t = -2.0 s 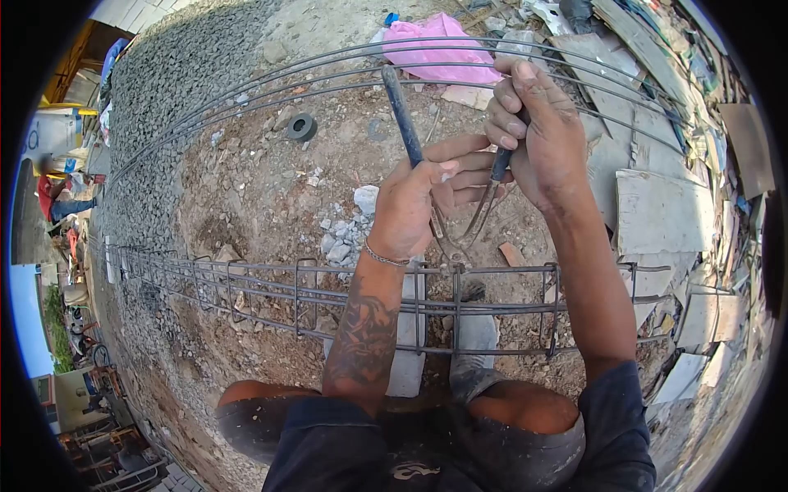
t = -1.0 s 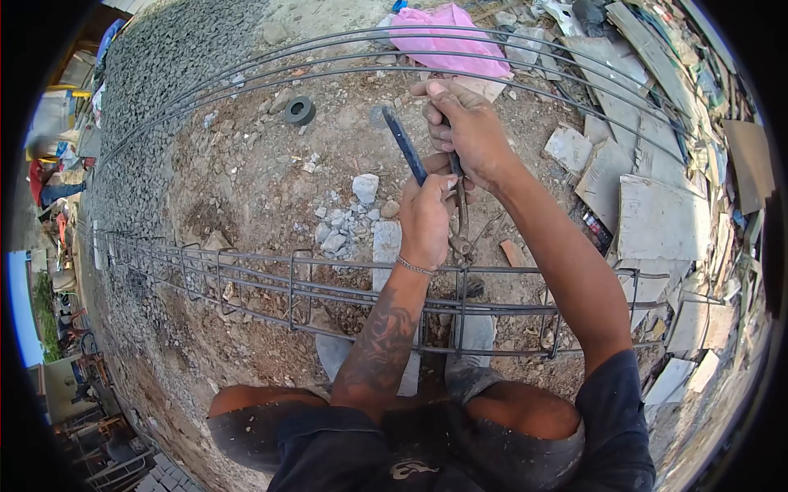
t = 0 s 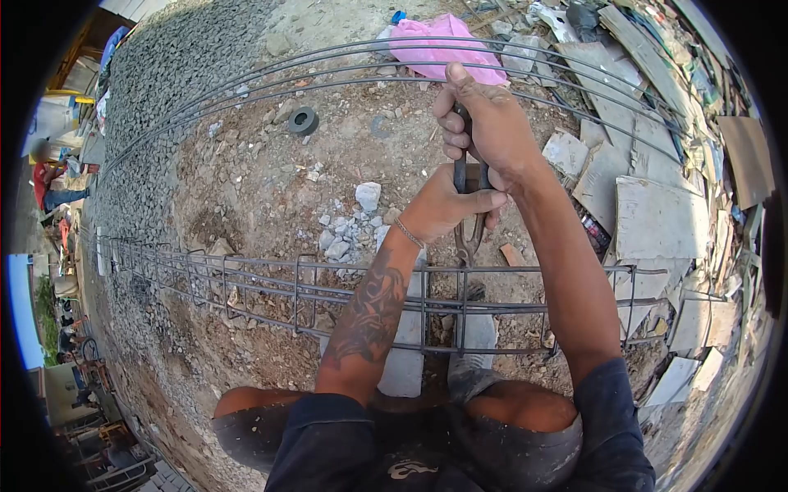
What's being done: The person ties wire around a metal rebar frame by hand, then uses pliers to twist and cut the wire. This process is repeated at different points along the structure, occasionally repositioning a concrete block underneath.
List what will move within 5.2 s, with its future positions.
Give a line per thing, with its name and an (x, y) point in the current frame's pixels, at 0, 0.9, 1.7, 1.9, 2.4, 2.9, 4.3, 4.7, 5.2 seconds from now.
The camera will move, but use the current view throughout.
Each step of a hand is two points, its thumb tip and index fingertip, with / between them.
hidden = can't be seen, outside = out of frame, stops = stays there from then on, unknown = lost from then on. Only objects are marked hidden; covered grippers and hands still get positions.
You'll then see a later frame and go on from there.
pliers with dark blue handles: (469, 191) (472, 194) (481, 199) (490, 173) (505, 165) (400, 168) (489, 397) stops
long rebar cage: (345, 298) (345, 298) (345, 298) (345, 298) (345, 298) (345, 298) (345, 298) (345, 298) (276, 290)
thin tie wire: hidden hidden hidden hidden (382, 190) hidden (368, 155) hidden hidden
left hand: (500, 187)/(491, 191) (480, 190)/(456, 192) (508, 195)/(501, 209) (500, 173)/(487, 172) (486, 184)/(465, 188) (420, 139)/(419, 167) (355, 165)/(343, 164) (271, 365)/(267, 361) (268, 274)/(289, 259)
right hand: (451, 67)/(445, 116) (449, 103)/(427, 130) (489, 93)/(424, 124) (430, 117)/(448, 114) (474, 44)/(428, 93) (471, 201)/(483, 175) (511, 382)/(532, 377) (430, 320)/(445, 300) (439, 324)/(454, 310)

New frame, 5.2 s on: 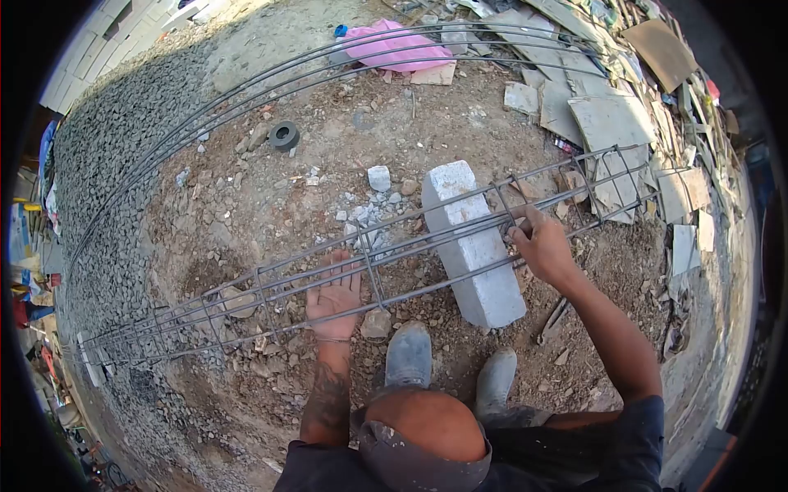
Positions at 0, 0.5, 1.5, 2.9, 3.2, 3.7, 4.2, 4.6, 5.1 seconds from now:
long rebar cage: (345, 268) (344, 265) (346, 276) (348, 268) (306, 277) (266, 292) (267, 285) (276, 279) (268, 272)
left hand: (309, 278)/(328, 254) (289, 263)/(308, 228) (305, 270)/(324, 252) (449, 298)/(443, 220) (374, 281)/(357, 290) (315, 298)/(303, 299) (250, 310)/(244, 314) (268, 322)/(247, 309) (343, 406)/(327, 406)
right hand: (515, 231)/(518, 216) (522, 226)/(525, 213) (456, 268)/(479, 243) (477, 299)/(496, 257) (446, 273)/(456, 244) (431, 265)/(439, 238) (434, 266)/(441, 241) (450, 177)/(451, 171) (420, 197)/(428, 190)

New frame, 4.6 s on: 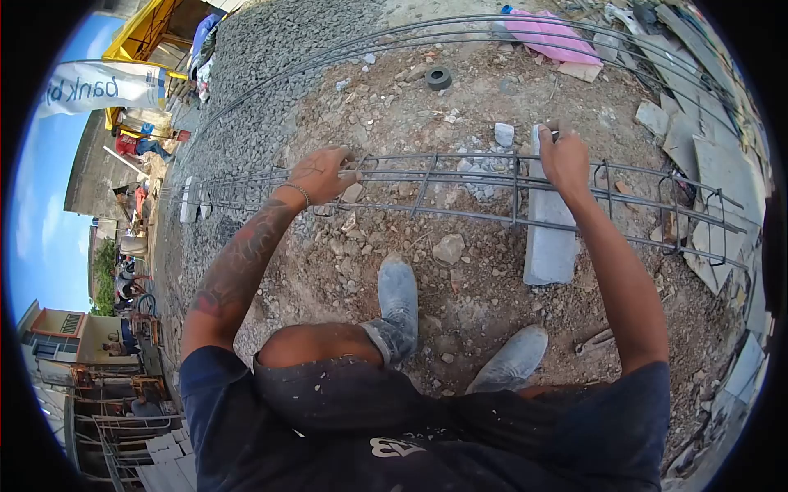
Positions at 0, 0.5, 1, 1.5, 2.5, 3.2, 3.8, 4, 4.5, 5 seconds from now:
long rebar cage: (388, 182) (408, 180) stops
thin tie wire: hidden hidden hidden hidden (242, 157) (322, 80) (509, 321) (522, 317) (525, 269) (498, 271)
left hand: (359, 174)/(349, 162) (380, 303)/(368, 299) (378, 302)/(369, 312) (417, 301)/(403, 286) (198, 137)/(222, 128) (283, 83)/(299, 67) (462, 331)/(479, 340) (500, 296)/(515, 322) (509, 294)/(516, 307) (484, 258)/(481, 251)
right hand: (544, 129)/(549, 129) (511, 131)/(522, 132) (378, 193)/(388, 189) (385, 243)/(391, 236) (310, 151)/(312, 131) (359, 99)/(371, 109) (625, 309)/(610, 310) (612, 298)/(604, 306) (559, 233)/(559, 241) (510, 280)/(514, 278)

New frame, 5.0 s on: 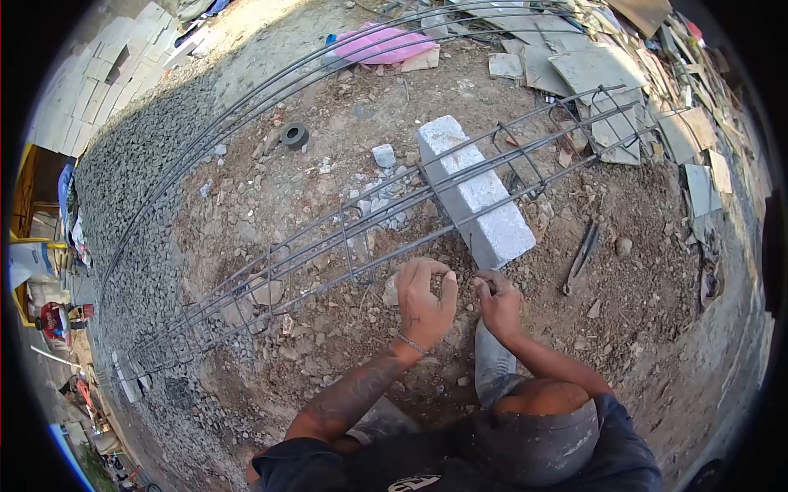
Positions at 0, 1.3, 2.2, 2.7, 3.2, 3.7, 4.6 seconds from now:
thin tie wire: (465, 279) (460, 224) (454, 230) (450, 232) (446, 230) (451, 231) (450, 238)
left hand: (451, 277)/(443, 272) (459, 206)/(452, 202) (453, 238)/(440, 226) (448, 232)/(444, 238) (442, 219)/(449, 225) (436, 219)/(439, 224) (443, 238)/(448, 227)
right hand: (477, 280)/(478, 275) (465, 236)/(475, 212) (461, 234)/(457, 228) (454, 228)/(457, 229) (452, 225)/(459, 227) (452, 222)/(458, 224) (453, 235)/(458, 220)

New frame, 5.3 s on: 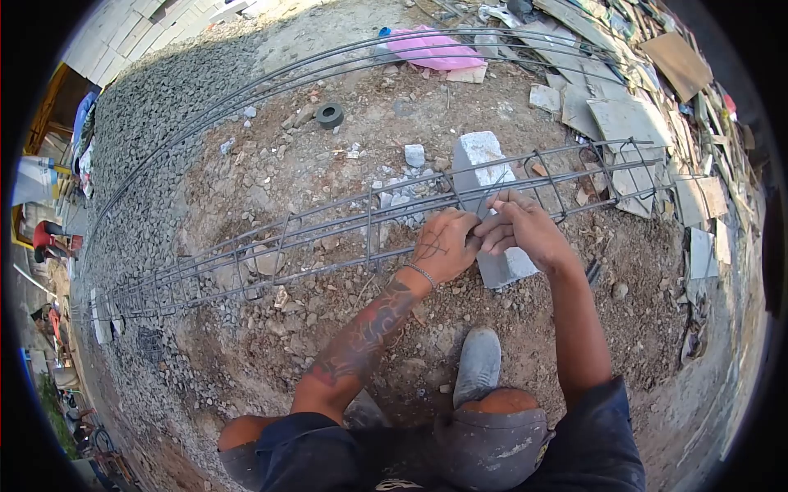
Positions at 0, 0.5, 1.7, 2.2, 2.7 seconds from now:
pliers with dark blue handles: (593, 272) (593, 272) (593, 272) (588, 296) (533, 298)
left hand: (478, 238)/(475, 230) (476, 225)/(466, 230) (459, 227)/(458, 236) (461, 228)/(459, 236) (468, 230)/(469, 232)
right hand: (499, 203)/(489, 210) (482, 243)/(488, 238) (591, 291)/(586, 277) (597, 313)/(592, 299) (574, 372)/(578, 369)

